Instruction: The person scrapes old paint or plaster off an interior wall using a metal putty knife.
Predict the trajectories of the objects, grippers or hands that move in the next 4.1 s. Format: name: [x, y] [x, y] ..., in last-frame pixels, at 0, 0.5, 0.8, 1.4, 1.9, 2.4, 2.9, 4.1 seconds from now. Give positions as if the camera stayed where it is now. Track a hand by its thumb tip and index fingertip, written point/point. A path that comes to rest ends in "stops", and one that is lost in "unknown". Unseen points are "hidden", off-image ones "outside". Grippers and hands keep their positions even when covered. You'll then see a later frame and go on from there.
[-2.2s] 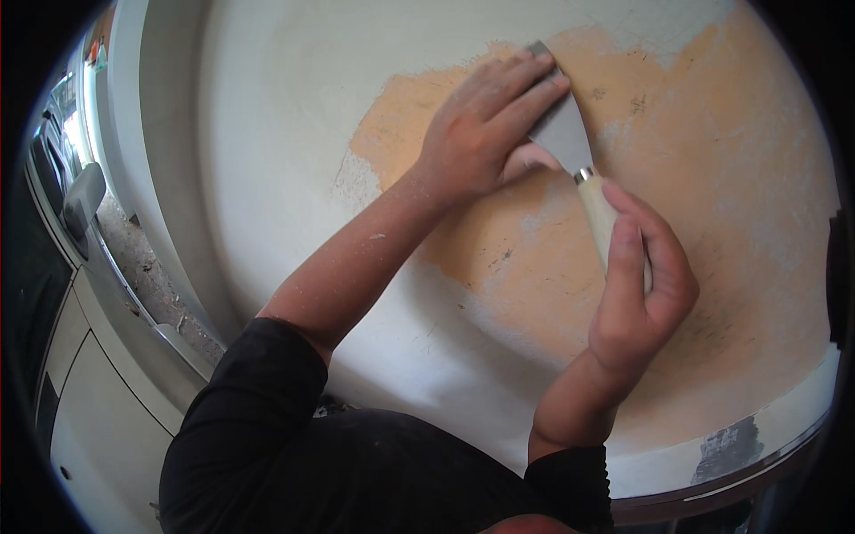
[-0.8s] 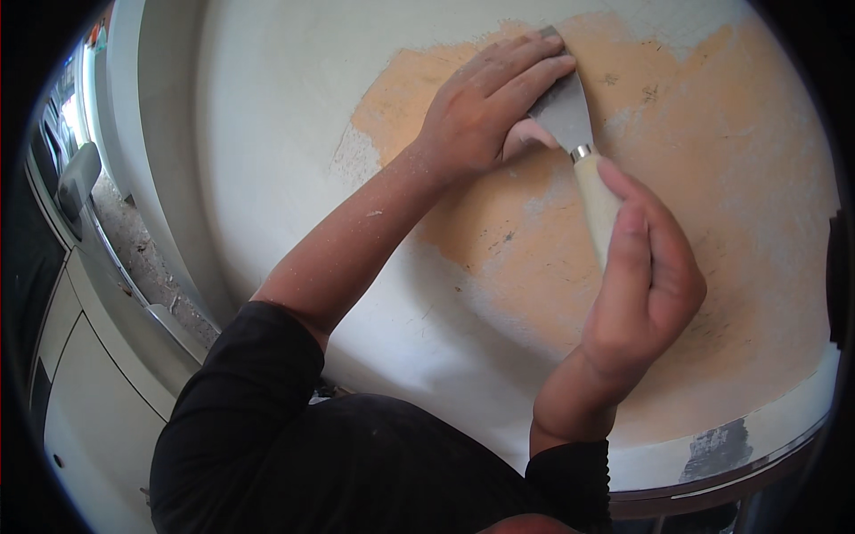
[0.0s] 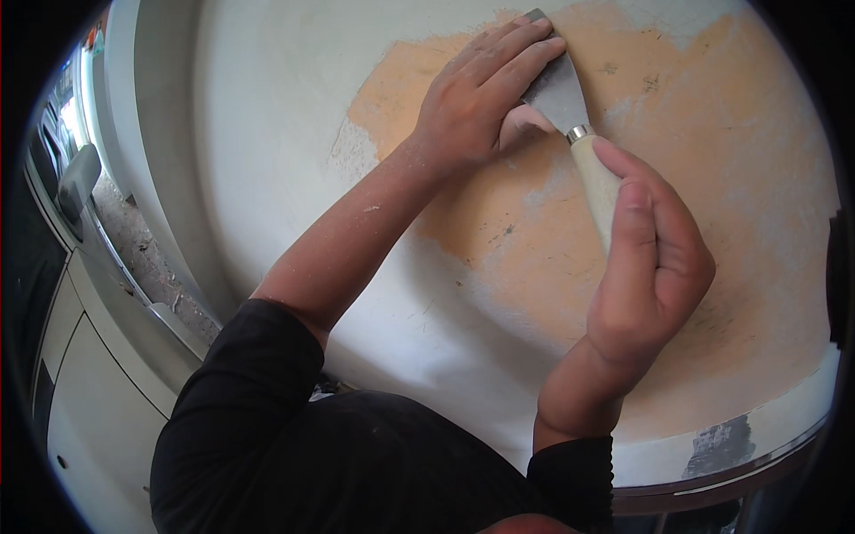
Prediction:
metal putty knife with cream handle: [573, 121] [560, 121] [493, 284] [444, 346] [497, 411] [500, 429] [496, 434] [491, 373]
left hand: [564, 130]/[557, 47] [553, 136]/[550, 51] [449, 260]/[458, 186] [332, 260]/[330, 258] [434, 228]/[430, 136] [426, 180]/[406, 84] [254, 238]/[259, 245] [377, 286]/[340, 224]
right hand: [631, 191]/[609, 152] [606, 197]/[594, 158] [515, 343]/[516, 321] [487, 369]/[476, 357] [527, 437]/[513, 426] [526, 458]/[515, 447] [522, 460]/[508, 450] [544, 393]/[517, 378]

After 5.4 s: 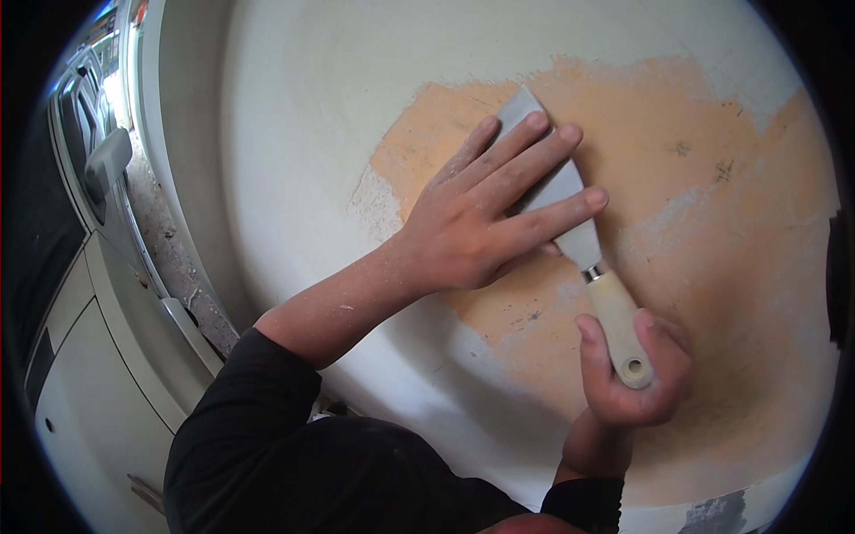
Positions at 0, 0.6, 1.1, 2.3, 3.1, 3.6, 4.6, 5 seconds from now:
left hand: [561, 263]/[589, 200] [566, 270]/[589, 200] [567, 300]/[597, 183] [562, 308]/[592, 175] [563, 305]/[601, 170] [563, 305]/[602, 171] [570, 292]/[603, 158] [570, 293]/[607, 158]
right hand: [571, 324]/[648, 319] [558, 355]/[621, 326] [570, 369]/[616, 330] [564, 383]/[619, 325] [590, 374]/[636, 327] [587, 367]/[633, 328] [584, 363]/[633, 328] [595, 347]/[641, 315]

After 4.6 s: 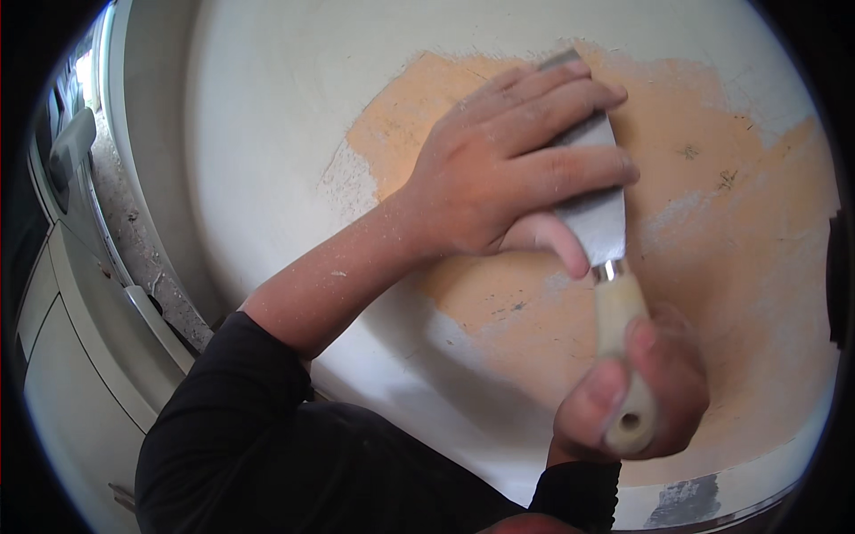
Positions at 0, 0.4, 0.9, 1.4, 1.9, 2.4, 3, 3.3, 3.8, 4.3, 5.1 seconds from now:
metal putty knife with cream handle: [604, 240] [605, 236] [604, 245] [612, 231] [605, 227] [604, 220] [598, 242] [601, 224] [604, 218] [612, 210] [617, 235]
right hand: [592, 363]/[644, 329] [603, 347]/[651, 316] [599, 355]/[644, 324] [602, 346]/[650, 314] [605, 340]/[647, 316] [599, 335]/[644, 310] [585, 344]/[637, 323] [582, 338]/[637, 316] [585, 326]/[639, 309] [612, 341]/[650, 313] [609, 329]/[654, 312]

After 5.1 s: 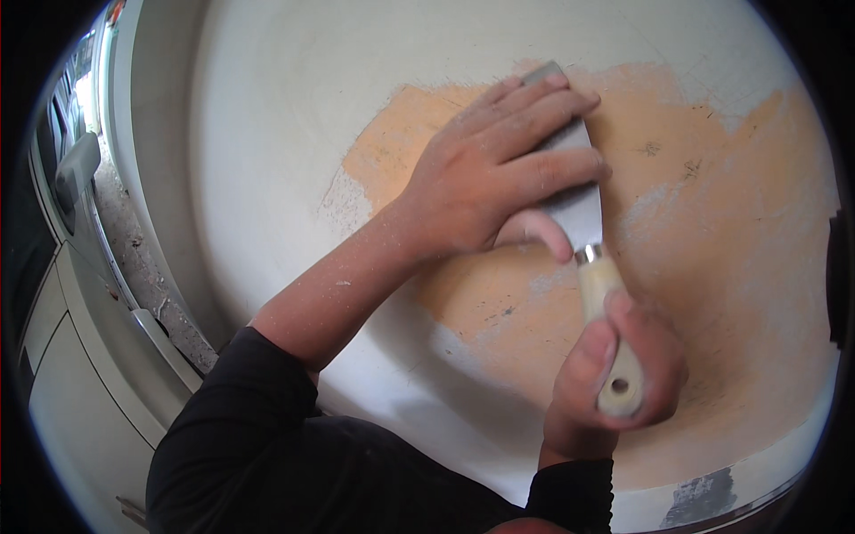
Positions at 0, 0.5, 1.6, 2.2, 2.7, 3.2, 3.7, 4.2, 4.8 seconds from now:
metal putty knife with cream handle: [583, 228] [600, 242] [602, 237] [596, 218] [589, 224] [593, 227] [595, 224] [583, 187] [430, 241]
left hand: [560, 280]/[586, 157] [572, 286]/[599, 167] [583, 281]/[601, 158] [582, 272]/[595, 153] [577, 274]/[590, 150] [571, 278]/[594, 152] [573, 278]/[595, 157] [570, 241]/[570, 123] [237, 333]/[226, 333]
right hand: [582, 314]/[622, 295] [606, 327]/[637, 306] [614, 318]/[644, 304] [606, 311]/[638, 295] [599, 311]/[634, 296] [604, 313]/[629, 292] [599, 308]/[635, 292] [596, 273]/[626, 256] [454, 313]/[467, 306]

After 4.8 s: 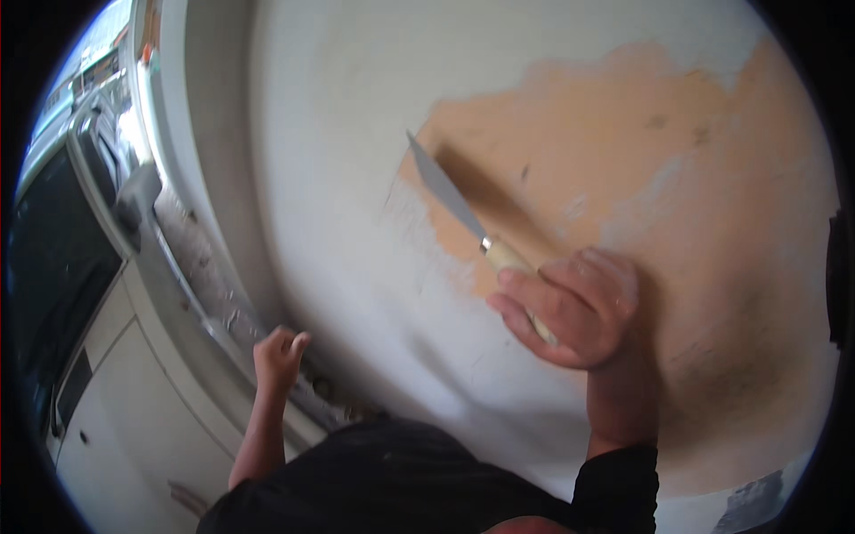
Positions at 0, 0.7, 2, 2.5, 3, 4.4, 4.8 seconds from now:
metal putty knife with cream handle: [476, 232] [432, 382] [422, 387] [424, 382] [423, 369] [499, 413] [509, 418]
left hand: [309, 333]/[298, 334] [352, 370]/[417, 330] [359, 343]/[369, 343] [343, 312]/[347, 317] [323, 309]/[325, 316] [484, 316]/[463, 208] [523, 177]/[513, 59]
right hand: [501, 296]/[510, 285] [471, 413]/[467, 402] [463, 406]/[450, 380] [461, 401]/[443, 376] [449, 389]/[445, 366] [508, 435]/[519, 420] [518, 443]/[530, 427]

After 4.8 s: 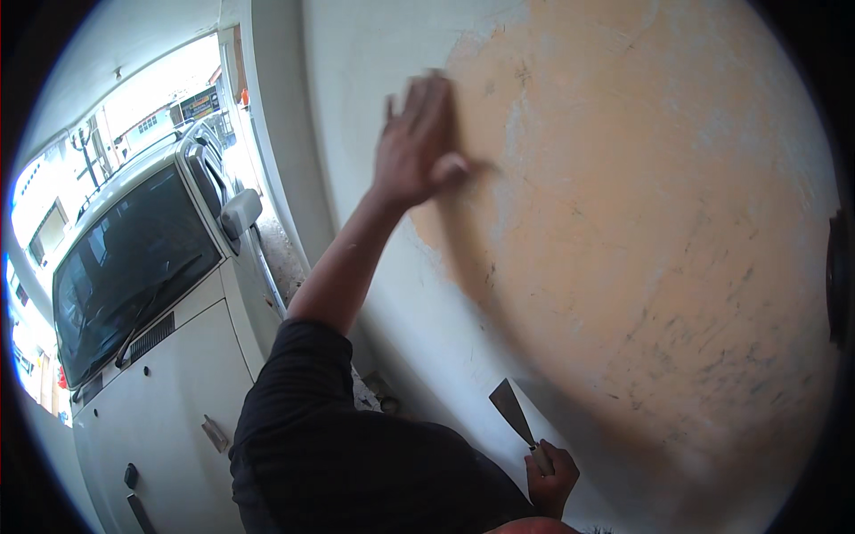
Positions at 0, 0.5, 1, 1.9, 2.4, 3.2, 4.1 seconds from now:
metal putty knife with cream handle: [524, 431] [529, 466] [595, 474] [583, 490] [611, 486] [664, 436] [625, 479]
left hand: [480, 176]/[452, 89] [423, 207]/[403, 205] [482, 177]/[451, 128] [512, 271]/[491, 205] [459, 338]/[446, 282] [448, 325]/[441, 269] [441, 317]/[439, 265]
right hand: [528, 460]/[544, 445] [524, 492]/[535, 482] [586, 505]/[603, 489] [562, 515]/[580, 502] [591, 519]/[612, 510] [628, 471]/[654, 464] [600, 489]/[623, 488]

